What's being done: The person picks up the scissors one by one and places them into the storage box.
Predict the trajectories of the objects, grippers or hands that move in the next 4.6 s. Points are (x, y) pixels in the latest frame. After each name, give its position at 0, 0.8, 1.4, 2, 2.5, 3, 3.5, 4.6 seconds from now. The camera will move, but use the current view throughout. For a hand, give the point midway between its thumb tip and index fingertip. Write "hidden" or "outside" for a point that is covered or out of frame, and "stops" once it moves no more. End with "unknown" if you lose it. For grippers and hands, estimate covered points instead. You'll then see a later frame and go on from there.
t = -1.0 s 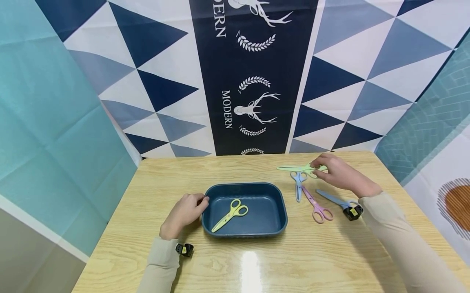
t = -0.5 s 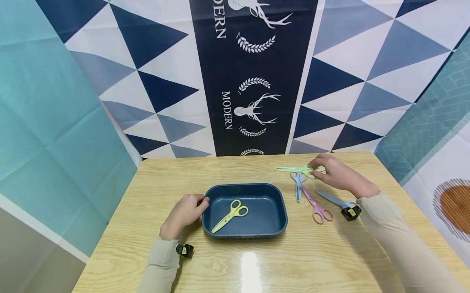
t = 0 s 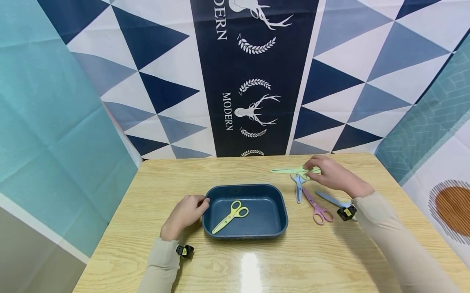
light green scissors: (296, 172) (289, 170) (284, 170) (279, 171) (275, 173) (269, 176) (261, 179) (246, 186)
right hand: (313, 173) (306, 171) (302, 171) (296, 172) (292, 173) (286, 176) (278, 177) (263, 183)

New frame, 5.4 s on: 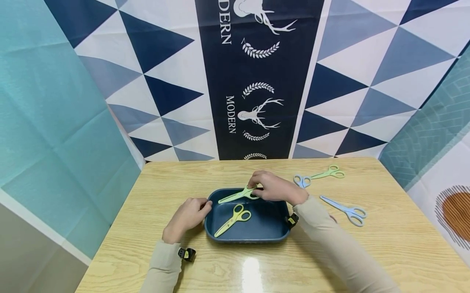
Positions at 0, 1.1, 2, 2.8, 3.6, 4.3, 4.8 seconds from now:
light green scissors: (242, 195) (235, 204) (246, 233) stops
right hand: (257, 191) (251, 201) (250, 207) (250, 207) (252, 199) (261, 195) (271, 193)

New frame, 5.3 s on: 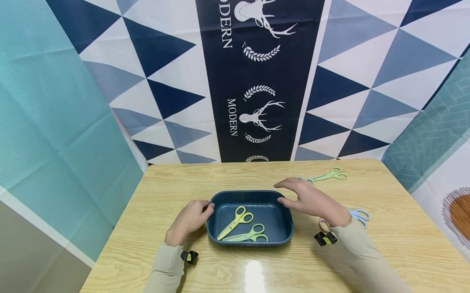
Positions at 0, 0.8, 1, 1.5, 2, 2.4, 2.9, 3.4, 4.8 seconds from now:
right hand: (284, 193) (313, 193) (320, 196) (335, 202) (344, 203) (352, 206) (362, 210) (364, 215) (367, 216)

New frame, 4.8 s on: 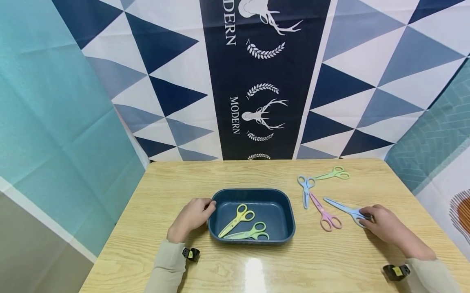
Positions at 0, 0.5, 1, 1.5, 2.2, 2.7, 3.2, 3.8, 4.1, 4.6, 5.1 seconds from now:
light blue scissors: (350, 211) (350, 211) (352, 213) (352, 213) (350, 211) (351, 207) (349, 201) (340, 198) (332, 198) (319, 198) (317, 193)
right hand: (368, 216) (368, 217) (367, 219) (366, 220) (365, 218) (368, 214) (363, 207) (353, 203) (344, 201) (333, 199) (330, 195)

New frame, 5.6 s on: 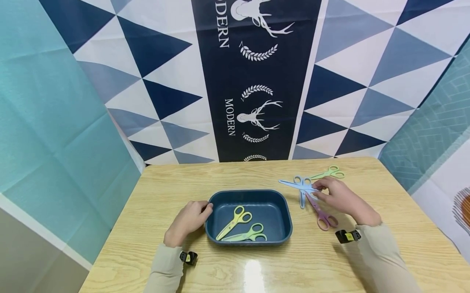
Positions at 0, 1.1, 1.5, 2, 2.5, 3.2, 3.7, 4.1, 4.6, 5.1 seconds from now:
light blue scissors: (305, 188) (290, 186) (280, 186) (273, 188) (264, 189) (256, 192) (249, 195) (246, 198) (242, 202) (241, 204)
right hand: (321, 191) (306, 188) (296, 188) (288, 189) (281, 190) (272, 191) (265, 195) (262, 198) (258, 200) (257, 202)

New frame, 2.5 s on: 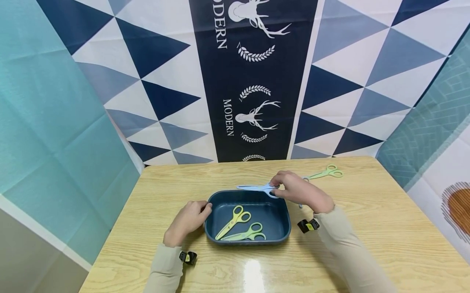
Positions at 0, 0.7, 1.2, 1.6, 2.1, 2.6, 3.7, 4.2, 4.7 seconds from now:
light blue scissors: (263, 189) (255, 191) (248, 195) (245, 198) (241, 201) (240, 203) (237, 210) (236, 212) (236, 214)
right hand: (279, 189) (271, 191) (264, 194) (261, 197) (257, 200) (256, 202) (252, 208) (250, 209) (251, 213)

